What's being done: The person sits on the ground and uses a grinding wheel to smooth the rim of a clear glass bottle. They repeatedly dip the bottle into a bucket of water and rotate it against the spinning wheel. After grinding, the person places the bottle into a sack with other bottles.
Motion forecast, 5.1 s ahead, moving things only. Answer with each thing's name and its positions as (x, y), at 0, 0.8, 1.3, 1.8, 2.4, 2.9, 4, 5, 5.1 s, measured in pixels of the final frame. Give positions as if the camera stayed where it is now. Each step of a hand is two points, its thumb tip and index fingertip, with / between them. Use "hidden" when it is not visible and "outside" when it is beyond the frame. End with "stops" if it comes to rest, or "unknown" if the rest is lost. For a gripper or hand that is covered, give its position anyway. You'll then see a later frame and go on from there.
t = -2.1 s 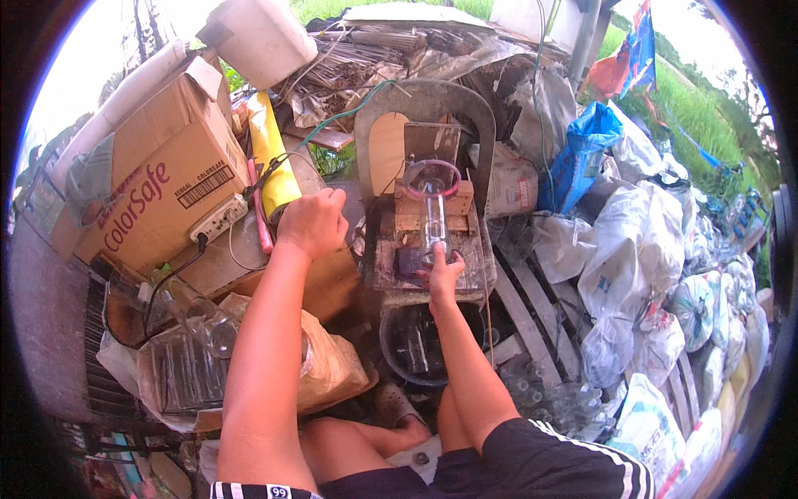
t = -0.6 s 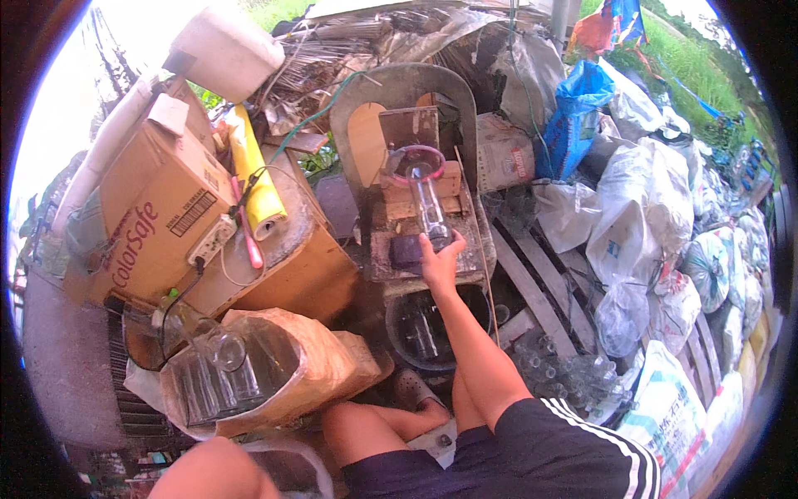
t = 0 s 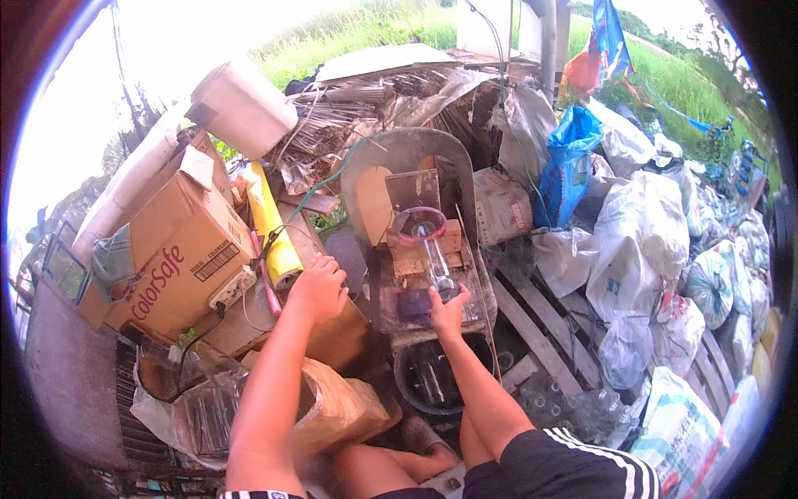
right hand: (430, 285)/(457, 286) (448, 279)/(450, 290) (452, 281)/(432, 293) (439, 283)/(433, 293) (434, 281)/(448, 287) (438, 282)/(446, 289) (432, 282)/(451, 286) (437, 280)/(447, 286) (444, 280)/(436, 288)

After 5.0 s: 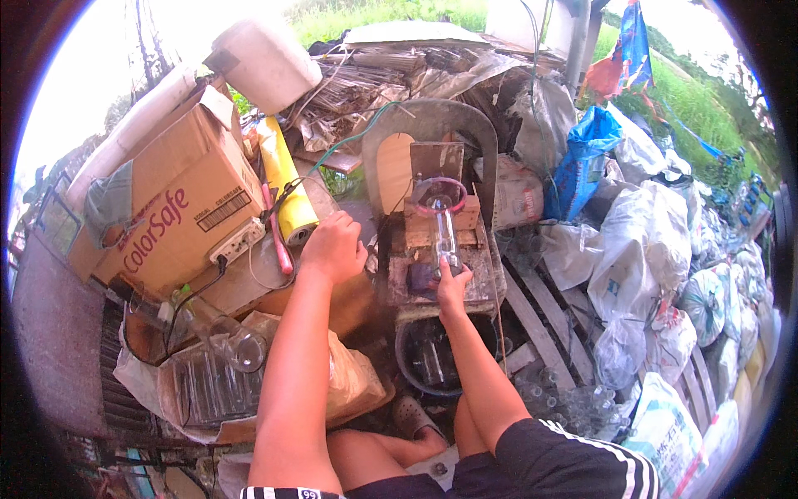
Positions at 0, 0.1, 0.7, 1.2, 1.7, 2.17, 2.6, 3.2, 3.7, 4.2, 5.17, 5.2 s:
clear glass bottle: (445, 235) (443, 235) (444, 235) (443, 236) (445, 235) (444, 235) (444, 235) (445, 235) (446, 236) (444, 238) (423, 282) (421, 286)
left hand: (359, 244)/(352, 239) (359, 243)/(352, 240) (359, 242)/(352, 240) (359, 243)/(351, 240) (359, 243)/(352, 240) (359, 243)/(351, 240) (359, 243)/(351, 239) (359, 243)/(352, 239) (360, 242)/(352, 240) (360, 244)/(352, 236) (418, 320)/(395, 316) (411, 326)/(390, 320)
right hand: (450, 256)/(457, 263) (457, 257)/(445, 264) (456, 257)/(436, 266) (461, 258)/(437, 267) (459, 258)/(441, 269) (462, 257)/(446, 265) (462, 257)/(434, 264) (458, 256)/(447, 268) (460, 256)/(451, 267) (462, 255)/(440, 266) (534, 249)/(517, 257) (536, 248)/(518, 256)

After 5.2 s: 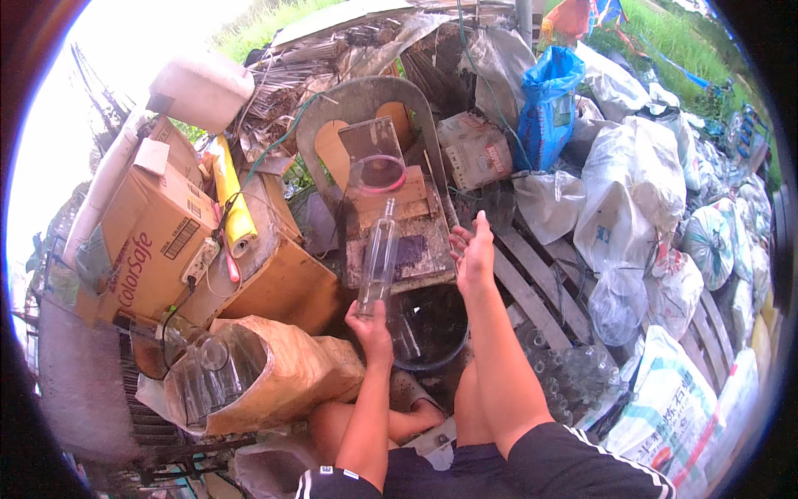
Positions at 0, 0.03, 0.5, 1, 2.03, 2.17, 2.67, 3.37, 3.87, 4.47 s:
clear glass bottle: (379, 262) (377, 266) (374, 275) (365, 273) (360, 304) (360, 305) (356, 300) (437, 290) (545, 262) (482, 221)
left hand: (377, 301)/(359, 299) (372, 307)/(354, 303) (342, 302)/(336, 293) (335, 304)/(330, 295) (345, 336)/(364, 324) (346, 337)/(365, 326) (341, 335)/(358, 325) (401, 331)/(421, 310) (369, 375)/(364, 358) (346, 399)/(336, 389)
right hand: (482, 211)/(473, 220) (484, 210)/(475, 220) (515, 203)/(497, 208) (514, 205)/(498, 208) (433, 234)/(422, 215) (432, 237)/(420, 220) (448, 312)/(453, 296) (431, 323)/(441, 299) (523, 284)/(542, 269) (470, 245)/(483, 234)

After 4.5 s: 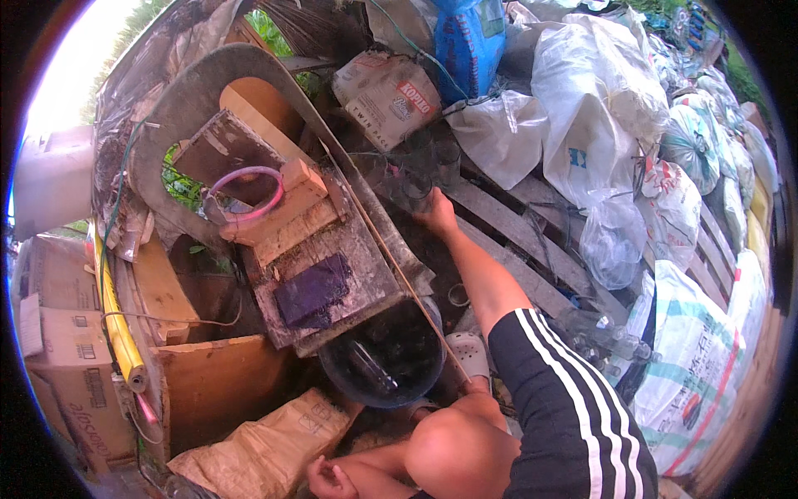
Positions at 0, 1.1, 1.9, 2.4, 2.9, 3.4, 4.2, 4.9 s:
clear glass bottle: hidden hidden hidden (401, 408) (285, 285) (285, 242) (289, 239) (290, 236)
left hand: (337, 465)/(323, 456) (338, 454)/(324, 445) (361, 448)/(350, 434) (356, 438)/(376, 369) (293, 360)/(300, 340) (293, 278)/(302, 270) (283, 279)/(313, 263) (299, 264)/(312, 270)
right hand: (414, 215)/(426, 197) (543, 295)/(552, 264) (594, 312)/(606, 298) (470, 476)/(492, 368) (309, 256)/(344, 219) (310, 257)/(332, 235) (308, 260)/(328, 235) (310, 265)/(326, 239)

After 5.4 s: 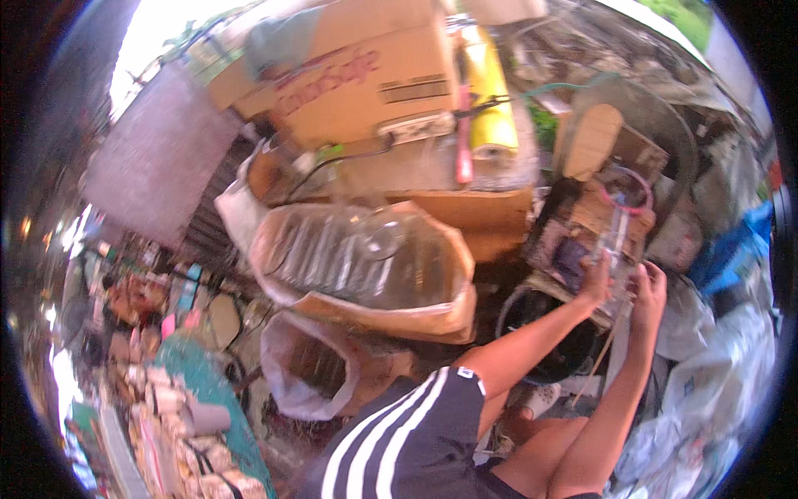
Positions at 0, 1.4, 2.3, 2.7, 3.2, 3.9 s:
left hand: (607, 247)/(597, 255) (609, 244)/(594, 248) (613, 257)/(581, 239) (611, 246)/(591, 245) (596, 249)/(597, 263) (587, 246)/(587, 254)
right hand: (642, 265)/(642, 261) (635, 249)/(634, 250) (640, 250)/(637, 249) (640, 250)/(637, 249) (622, 253)/(625, 253) (625, 256)/(627, 256)

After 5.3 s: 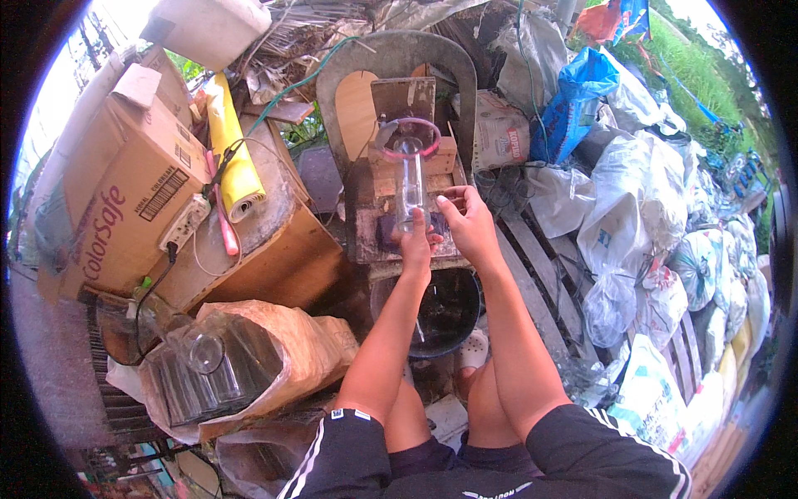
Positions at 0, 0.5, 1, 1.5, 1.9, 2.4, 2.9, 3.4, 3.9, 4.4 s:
left hand: (414, 208)/(415, 218) (401, 205)/(407, 217) (404, 203)/(400, 211) (400, 208)/(420, 213) (402, 207)/(418, 215) (421, 209)/(417, 217) (412, 207)/(409, 212) (414, 207)/(412, 216) (405, 208)/(427, 211) (404, 210)/(426, 214)

